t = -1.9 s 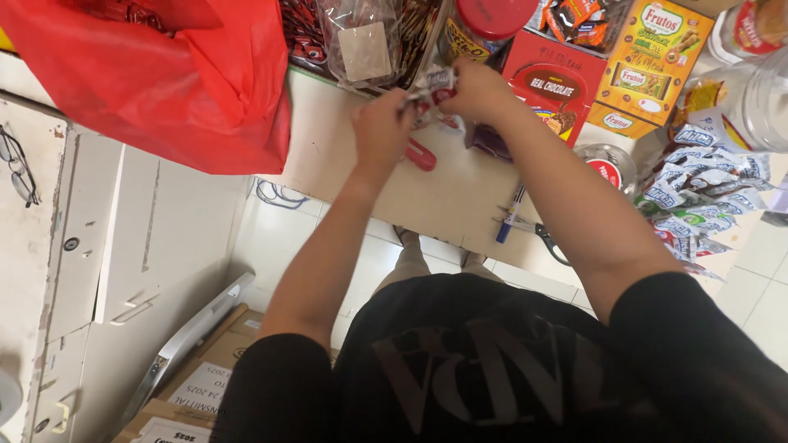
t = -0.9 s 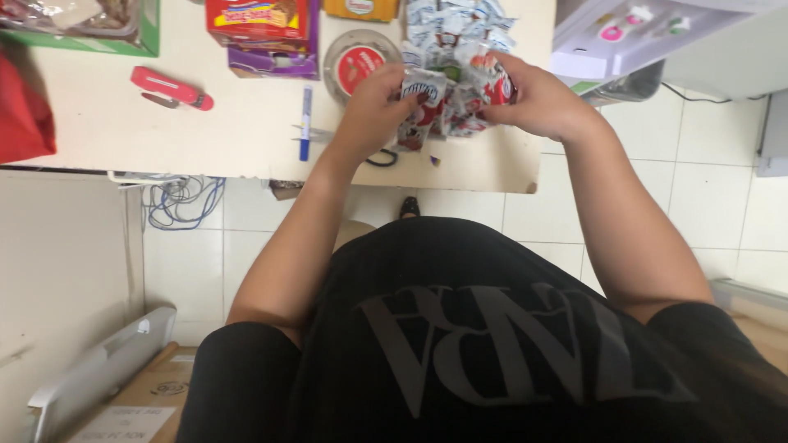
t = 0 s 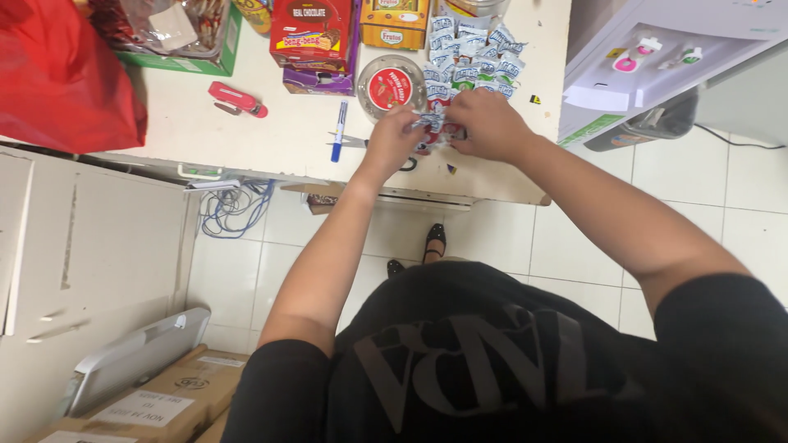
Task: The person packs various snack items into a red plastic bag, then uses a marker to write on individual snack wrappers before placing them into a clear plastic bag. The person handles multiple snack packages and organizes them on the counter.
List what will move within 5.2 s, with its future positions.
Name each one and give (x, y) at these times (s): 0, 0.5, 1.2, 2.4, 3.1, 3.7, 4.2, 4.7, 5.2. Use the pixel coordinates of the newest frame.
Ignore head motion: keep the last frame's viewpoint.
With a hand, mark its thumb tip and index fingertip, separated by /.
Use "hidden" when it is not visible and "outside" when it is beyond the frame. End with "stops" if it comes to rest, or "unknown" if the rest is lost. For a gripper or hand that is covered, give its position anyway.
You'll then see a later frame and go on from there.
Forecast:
red and white Milkita candy packets: (430, 127) (418, 77) (426, 94) (432, 97) (432, 97) hidden hidden hidden hidden
tray of Milkita candy packets: (474, 64) (474, 64) (474, 64) (481, 81) (476, 91) (488, 83) (478, 81) stops
left hand: (425, 130)/(425, 121) (416, 82)/(415, 76) (420, 109)/(402, 86) (472, 134)/(433, 108) (458, 156)/(407, 126) (482, 132)/(435, 102) (476, 134)/(436, 112) (469, 139)/(427, 118) (464, 157)/(407, 135)
right hand: (457, 145)/(447, 125) (522, 75)/(527, 64) (496, 122)/(496, 98) (498, 125)/(501, 113) (505, 154)/(515, 118) (531, 98)/(528, 93) (524, 80)/(524, 78) (509, 96)/(511, 89) (554, 47)/(569, 21)

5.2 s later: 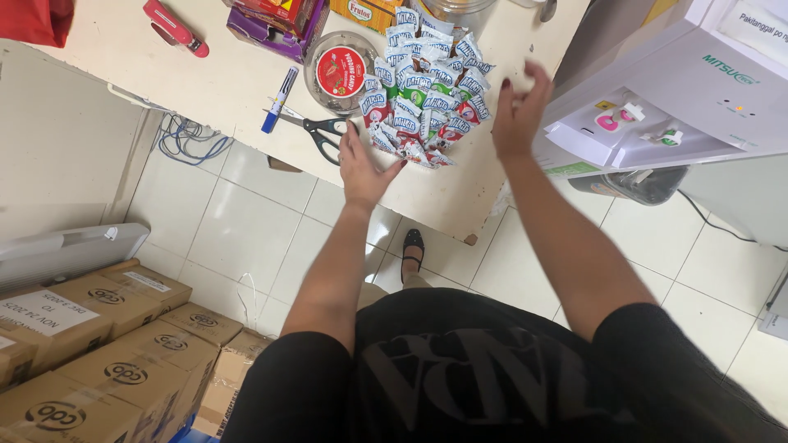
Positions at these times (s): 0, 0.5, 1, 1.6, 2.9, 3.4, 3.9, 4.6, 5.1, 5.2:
tray of Milkita candy packets: (427, 91) (426, 96) (447, 62) (458, 37) outside stops
large clear plastic jar: (461, 9) (467, 3) outside (564, 51) (464, 22) stops
blue and white marker: (280, 100) (280, 100) (280, 100) (280, 100) (275, 92) outside outside (529, 276) (681, 274) (676, 263)
empty clear plastic bag with label: hidden hidden hidden hidden outside outside outside (486, 216) (605, 254) (616, 242)
left hand: (401, 163)/(346, 124) (405, 162)/(377, 145) (431, 130)/(394, 116) (441, 95)/(407, 89) (267, 128)/(266, 124) (98, 60)/(97, 50) outside (455, 189)/(483, 174) (633, 234)/(647, 229) (654, 220)/(662, 220)
right hand: (506, 80)/(524, 57) (506, 21)/(510, 19) (648, 29)/(655, 16) (560, 105)/(562, 94) (269, 89)/(269, 88) outside outside (458, 255)/(559, 245) (634, 265)/(667, 253) (638, 263)/(687, 247)

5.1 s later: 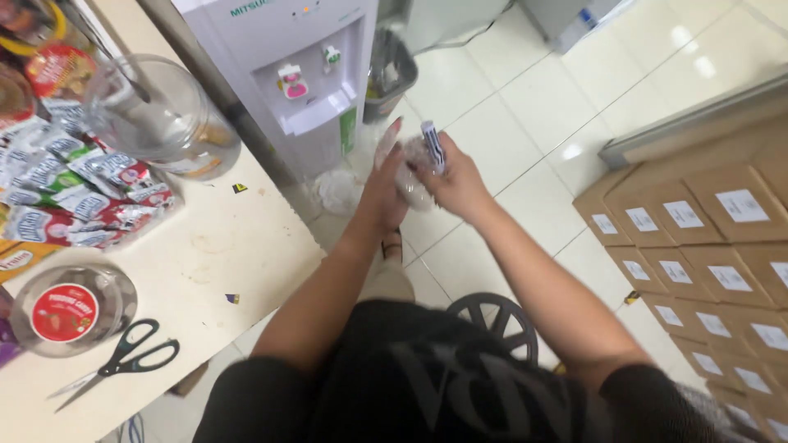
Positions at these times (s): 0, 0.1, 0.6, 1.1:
blue and white marker: (433, 148) (426, 143) (425, 60) hidden
empty clear plastic bag with label: (411, 170) (409, 151) (411, 72) hidden
left hand: (390, 153)/(397, 134) (395, 121)/(402, 111) (413, 105)/(389, 104) (388, 188)/(380, 186)
right hand: (410, 175)/(416, 142) (416, 165)/(421, 120) (424, 78)/(430, 66) (392, 87)/(385, 79)

